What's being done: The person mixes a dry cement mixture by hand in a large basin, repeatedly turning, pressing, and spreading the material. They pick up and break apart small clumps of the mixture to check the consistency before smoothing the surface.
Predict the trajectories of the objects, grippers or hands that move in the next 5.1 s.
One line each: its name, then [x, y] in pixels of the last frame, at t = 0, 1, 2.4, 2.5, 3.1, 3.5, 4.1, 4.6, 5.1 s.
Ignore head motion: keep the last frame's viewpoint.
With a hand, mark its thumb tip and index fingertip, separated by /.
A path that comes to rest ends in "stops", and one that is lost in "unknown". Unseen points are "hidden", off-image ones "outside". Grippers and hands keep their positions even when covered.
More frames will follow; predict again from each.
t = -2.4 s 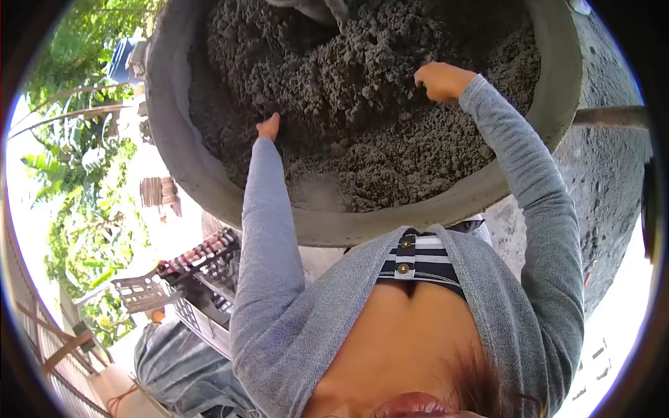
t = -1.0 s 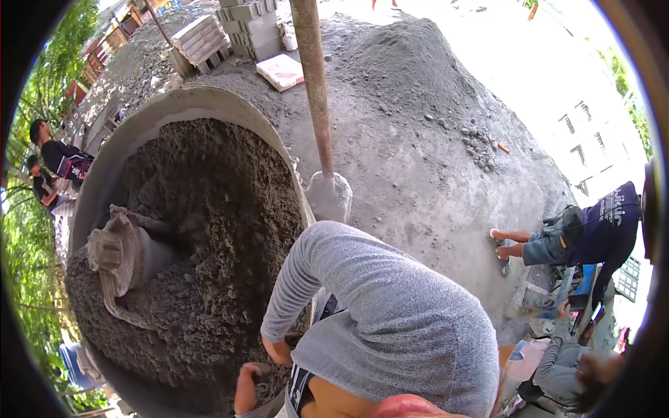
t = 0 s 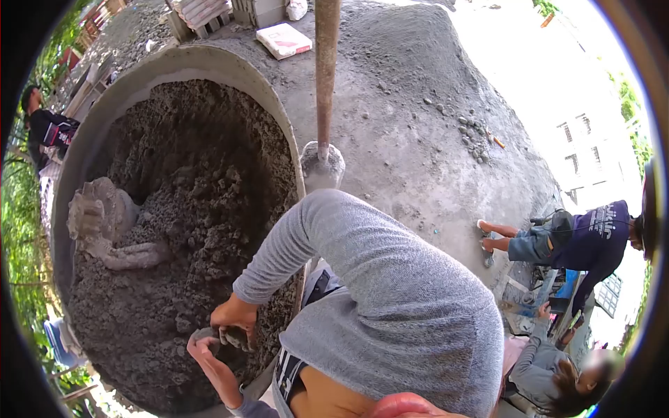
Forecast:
gray cement mixture: [188, 246] [188, 246] [188, 246] [188, 246] [188, 246] [188, 246] [174, 350] [192, 339] [179, 383]
handful of gray cement lumps: [234, 335] [414, 174] hidden hidden hidden hidden hidden hidden hidden
left hand: [202, 347]/[215, 343] [284, 379]/[263, 349] [232, 397]/[221, 386] [230, 395]/[221, 386] [234, 391]/[227, 382] [236, 400]/[225, 385] [215, 353]/[189, 339] unknown
right hand: [240, 347]/[234, 348] [426, 154]/[411, 159] unknown

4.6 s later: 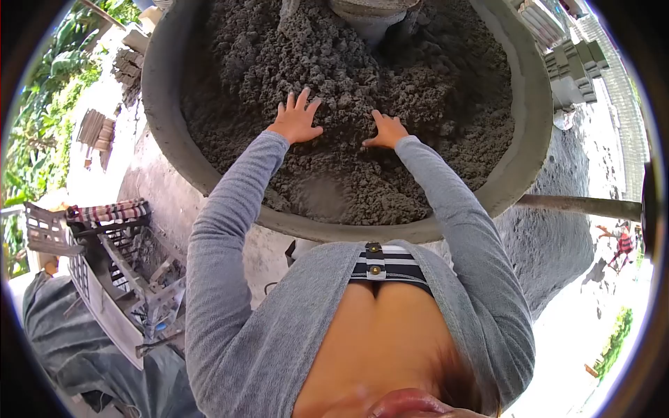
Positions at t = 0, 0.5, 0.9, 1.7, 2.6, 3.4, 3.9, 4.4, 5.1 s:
gray cement mixture: [345, 115] [345, 101] [333, 104] [319, 99] [398, 115] [408, 142] [410, 143] [383, 148] [355, 127]
right hand: [365, 145]/[375, 112] [372, 137]/[368, 128] [364, 105]/[362, 92] [344, 116]/[363, 66] [479, 102]/[492, 94] [469, 130]/[474, 116] [502, 102]/[504, 93] [465, 109]/[463, 98] [383, 137]/[379, 120]

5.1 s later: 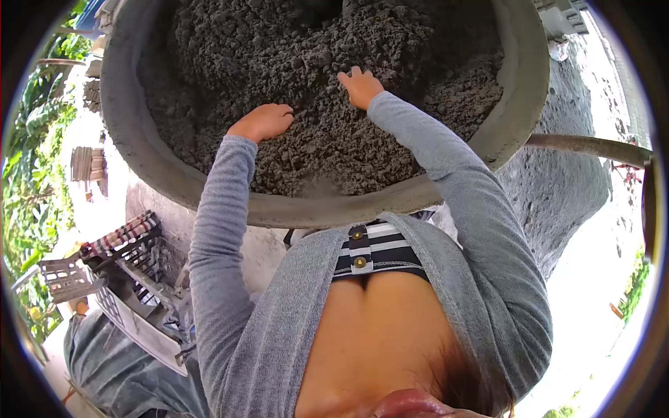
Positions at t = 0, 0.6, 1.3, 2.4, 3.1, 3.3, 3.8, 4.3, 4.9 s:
gray cement mixture: [319, 89] [322, 95] [309, 97] [248, 129] [285, 120] [291, 119] [294, 123] [290, 117] [291, 118]
right hand: [353, 92]/[345, 74] [361, 179]/[366, 166] [373, 182]/[370, 176] [313, 126]/[307, 79] [390, 129]/[385, 58] [415, 115]/[432, 57] [377, 121]/[368, 89] [356, 89]/[348, 65] [371, 89]/[375, 74]

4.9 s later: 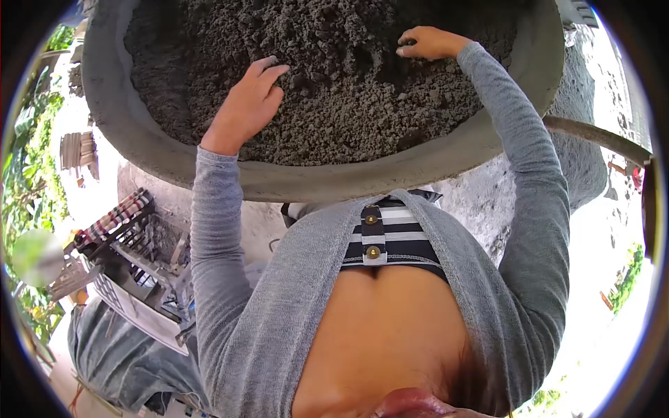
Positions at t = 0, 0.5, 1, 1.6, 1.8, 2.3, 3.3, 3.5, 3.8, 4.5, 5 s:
gray cement mixture: [319, 78] [311, 68] [325, 55] [331, 59] [333, 62] [322, 58] [260, 54] [233, 66] [272, 95] [394, 115] [377, 93]
crumbly cement clump: hidden hidden hidden [377, 75] [403, 29] outside hidden hidden hidden hidden hidden
left hand: [276, 87]/[285, 67] [275, 100]/[279, 84] [268, 100]/[272, 88] [267, 99]/[270, 91] [262, 78]/[265, 65] [259, 76]/[262, 65] [79, 70]/[83, 66] [105, 59]/[100, 46] [276, 37]/outside [412, 64]/[403, 57] [280, 12]/[301, 6]
right hand: [399, 55]/[400, 40] [331, 13]/outside [345, 50]/[356, 24] [394, 95]/[365, 75] [402, 41]/[379, 18] [399, 8]/outside [349, 44]/[339, 18] [272, 56]/[269, 13] [307, 80]/outside [454, 69]/[476, 28] [436, 40]/outside

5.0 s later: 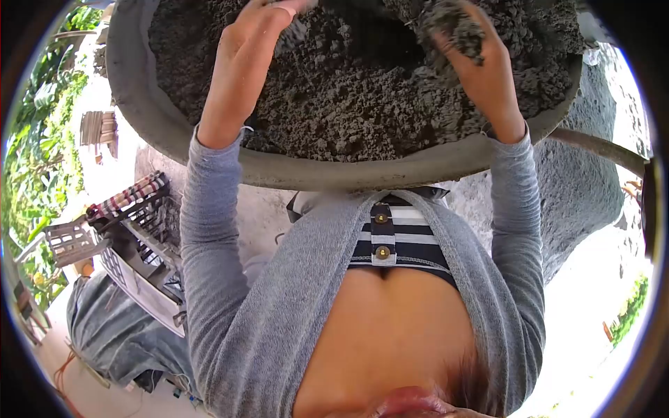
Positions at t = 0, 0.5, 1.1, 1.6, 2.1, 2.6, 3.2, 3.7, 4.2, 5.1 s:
gray cement mixture: [361, 78] [342, 65] [335, 58] [339, 44] [311, 18] [309, 24] [295, 22] [300, 17] [286, 28] [340, 29]
left hand: [275, 7]/[301, 1] [272, 9]/outside [301, 76]/[296, 62] [299, 76]/[296, 74] [293, 70]/[289, 82] [248, 41]/[235, 31] [214, 25]/[188, 17] unknown
right hand: [434, 34]/outside [414, 13]/outside [392, 110]/[378, 91] [364, 159]/[344, 156] [371, 151]/[353, 141] [376, 64]/[376, 57] [386, 43]/[391, 16] [401, 26]/[424, 9] [413, 15]/[437, 18] [495, 3]/[497, 1]

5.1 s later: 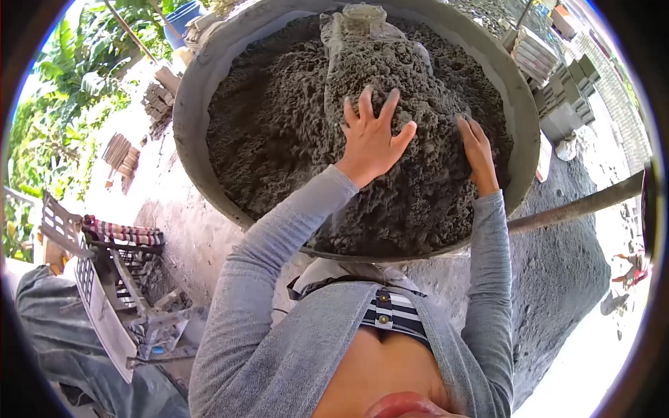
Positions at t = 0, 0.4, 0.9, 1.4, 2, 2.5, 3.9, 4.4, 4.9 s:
gray cement mixture: [366, 141] [362, 139] [369, 170] [359, 171] [357, 172] [360, 167] [327, 116] stops
small hard gray lump: hidden hidden hidden hidden hidden hidden [419, 189] [398, 205] [241, 225]
left hand: [411, 129]/[390, 93] [462, 133]/[454, 120] [335, 103]/[348, 101] [302, 117]/[313, 118] [367, 161]/[362, 159] [377, 175]/[371, 178] [367, 202]/[353, 205] [348, 203]/[336, 218] [167, 244]/[177, 242]
right hand: [459, 121]/[465, 120] [439, 143]/[466, 134] [426, 132]/[428, 116] [415, 147]/[409, 138] [393, 133]/[395, 129] [411, 197]/[419, 181] [420, 192]/[415, 179] [399, 211]/[390, 192] [241, 208]/[231, 203]

